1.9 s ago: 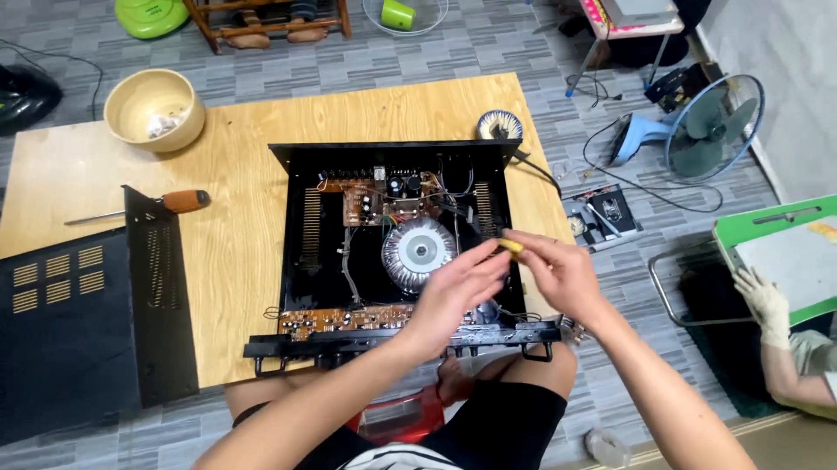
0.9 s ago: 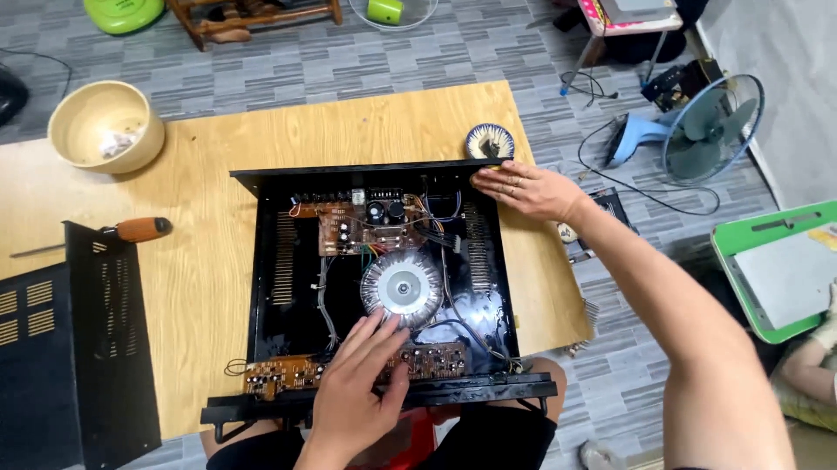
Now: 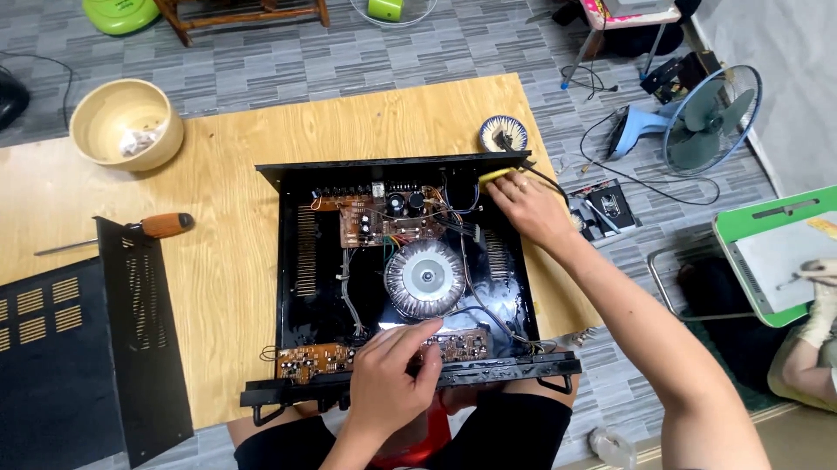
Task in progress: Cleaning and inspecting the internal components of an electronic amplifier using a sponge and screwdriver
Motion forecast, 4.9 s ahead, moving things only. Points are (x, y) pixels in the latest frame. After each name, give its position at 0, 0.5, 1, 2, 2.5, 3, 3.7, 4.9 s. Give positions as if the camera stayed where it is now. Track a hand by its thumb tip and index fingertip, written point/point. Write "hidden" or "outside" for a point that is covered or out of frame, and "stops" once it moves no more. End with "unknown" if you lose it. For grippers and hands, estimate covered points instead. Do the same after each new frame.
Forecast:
round yellow sponge: (494, 175) hidden hidden (463, 197) (469, 247) (535, 301) (433, 349) (369, 336)
left hand: (434, 348)/(439, 323) (436, 348)/(441, 327) (436, 347)/(441, 327) (439, 343)/(441, 323) (441, 339)/(443, 317) (434, 347)/(438, 324) (435, 363)/(438, 345) (362, 349)/(364, 329)
right hand: (505, 201)/(489, 183) (486, 194)/(478, 188) (488, 199)/(488, 199) (480, 210)/(472, 203) (480, 256)/(480, 260) (556, 288)/(555, 297) (570, 442)/(556, 423) (551, 399)/(563, 365)

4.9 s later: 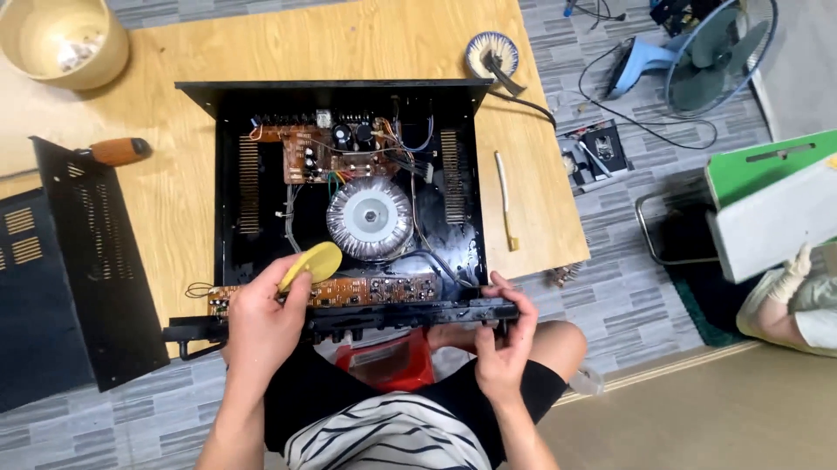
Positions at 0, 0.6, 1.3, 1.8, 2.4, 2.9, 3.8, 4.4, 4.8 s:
round yellow sponge: (311, 265) (512, 275) (455, 123) (452, 123) (453, 117) (440, 132) (453, 119) (429, 130) (416, 133)
left hand: (303, 277)/(307, 258) (504, 329)/(504, 253) (374, 269)/(358, 233) (380, 265)/(366, 232) (381, 267)/(367, 234) (380, 263)/(367, 232) (380, 262)/(369, 236) stops
right hand: (486, 326)/(503, 295) (535, 278)/(540, 266) (452, 161)/(433, 128) (458, 154)/(433, 133) (442, 137)/(442, 122) (446, 129)/(440, 124) (468, 128)/(462, 125) (445, 139)/(440, 127) (418, 159)/(410, 142)

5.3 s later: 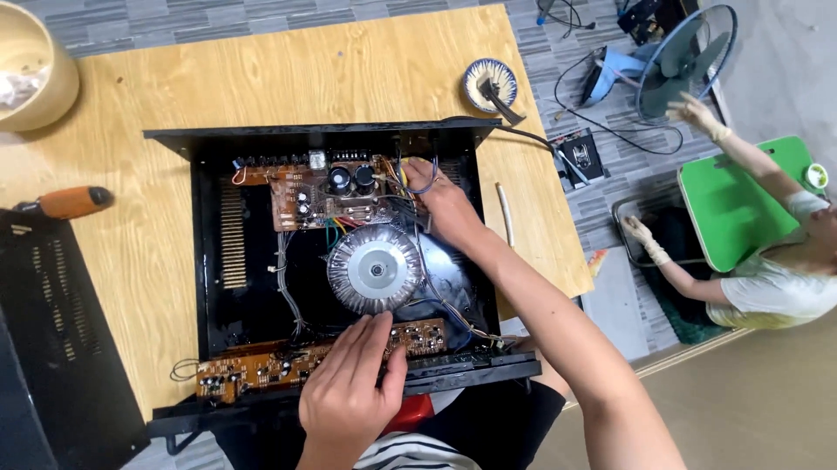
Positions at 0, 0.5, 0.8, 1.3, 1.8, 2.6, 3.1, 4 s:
round yellow sponge: (404, 174) (433, 245) (443, 308) (453, 177) (456, 171) (466, 239) (470, 286) (500, 243)
left hand: (398, 344)/(387, 317) (401, 341)/(386, 314) (402, 341)/(385, 313) (402, 347)/(388, 319) (452, 408)/(415, 329) (447, 396)/(404, 323) stops
right hand: (421, 201)/(401, 166) (429, 281)/(411, 269) (460, 319)/(472, 322) (465, 187)/(460, 188) (451, 192)/(453, 185) (481, 275)/(463, 249) (489, 310)/(473, 287) (517, 239)/(516, 236)

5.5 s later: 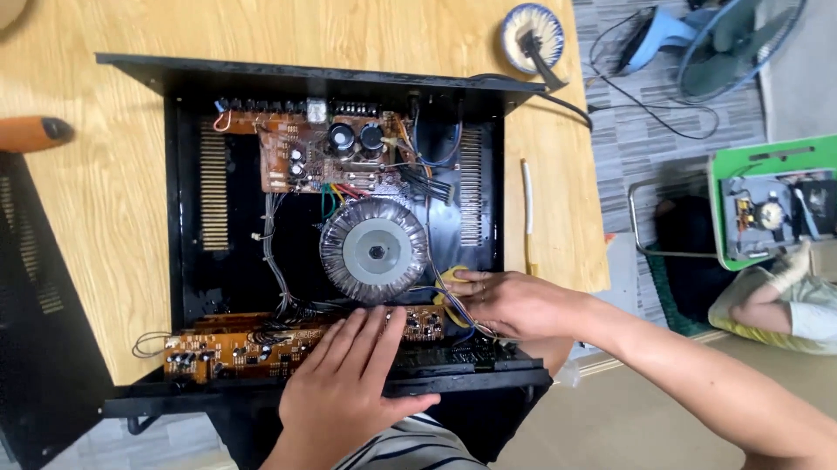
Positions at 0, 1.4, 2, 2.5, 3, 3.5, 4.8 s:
round yellow sponge: (455, 295) (474, 277) hidden hidden (519, 282) (499, 361) (467, 193)
left hand: (444, 399)/(400, 314) (439, 400)/(398, 317) (444, 393)/(396, 306) (440, 386)/(399, 305) (437, 422)/(401, 328) (472, 359)/(479, 346) (298, 341)/(290, 320)
right hand: (469, 321)/(486, 318) (480, 304)/(488, 296) (503, 326)/(503, 328) (482, 308)/(480, 317) (547, 268)/(542, 270) (534, 330)/(524, 326) (471, 212)/(466, 189)

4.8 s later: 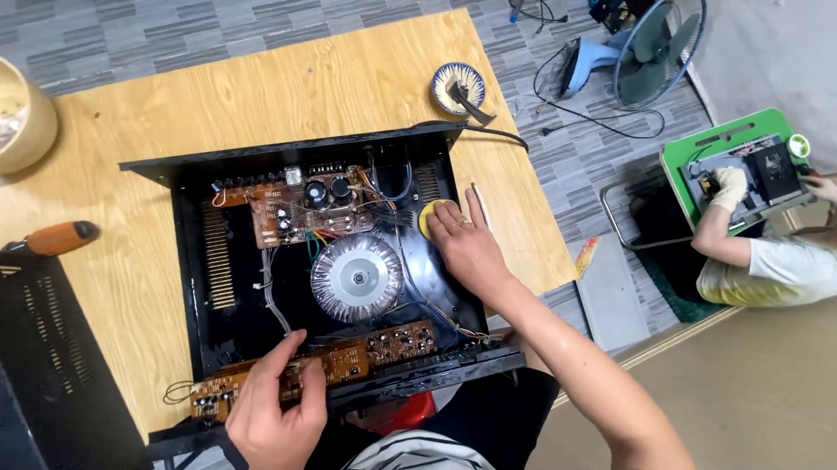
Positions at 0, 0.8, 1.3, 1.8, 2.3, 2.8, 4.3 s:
round yellow sponge: (432, 218) (421, 163) (418, 164) (399, 182) (406, 222) (417, 262) (464, 260)
left hand: (303, 352)/(294, 334) (318, 358)/(307, 340) (319, 357)/(309, 340) (320, 354)/(310, 338) (316, 351)/(309, 341) (310, 351)/(306, 336) (336, 400)/(318, 332)
right hand: (438, 233)/(430, 215) (419, 200)/(411, 164) (412, 177)/(413, 168) (419, 207)/(399, 199) (410, 252)/(387, 245) (427, 300)/(414, 294) (459, 259)/(448, 250)

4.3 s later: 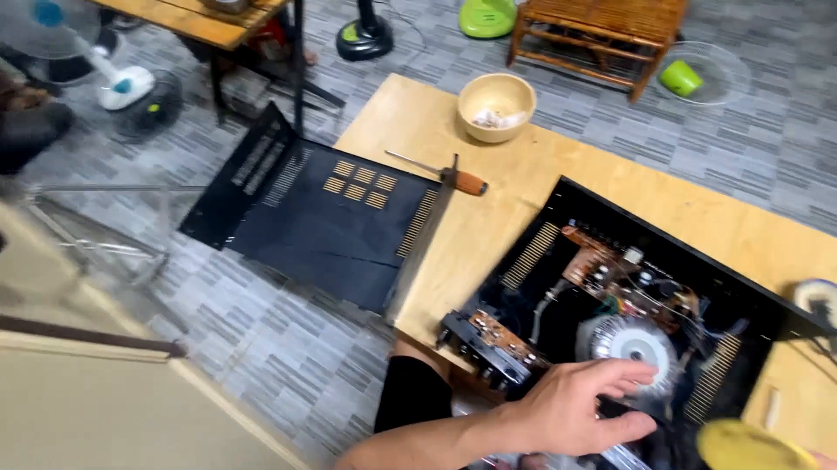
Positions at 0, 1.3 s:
round yellow sponge: (748, 448) (583, 293)
left hand: (644, 425)/(651, 371) (566, 283)/(594, 291)
right hand: (744, 441)/(733, 424) (648, 436)/(657, 426)

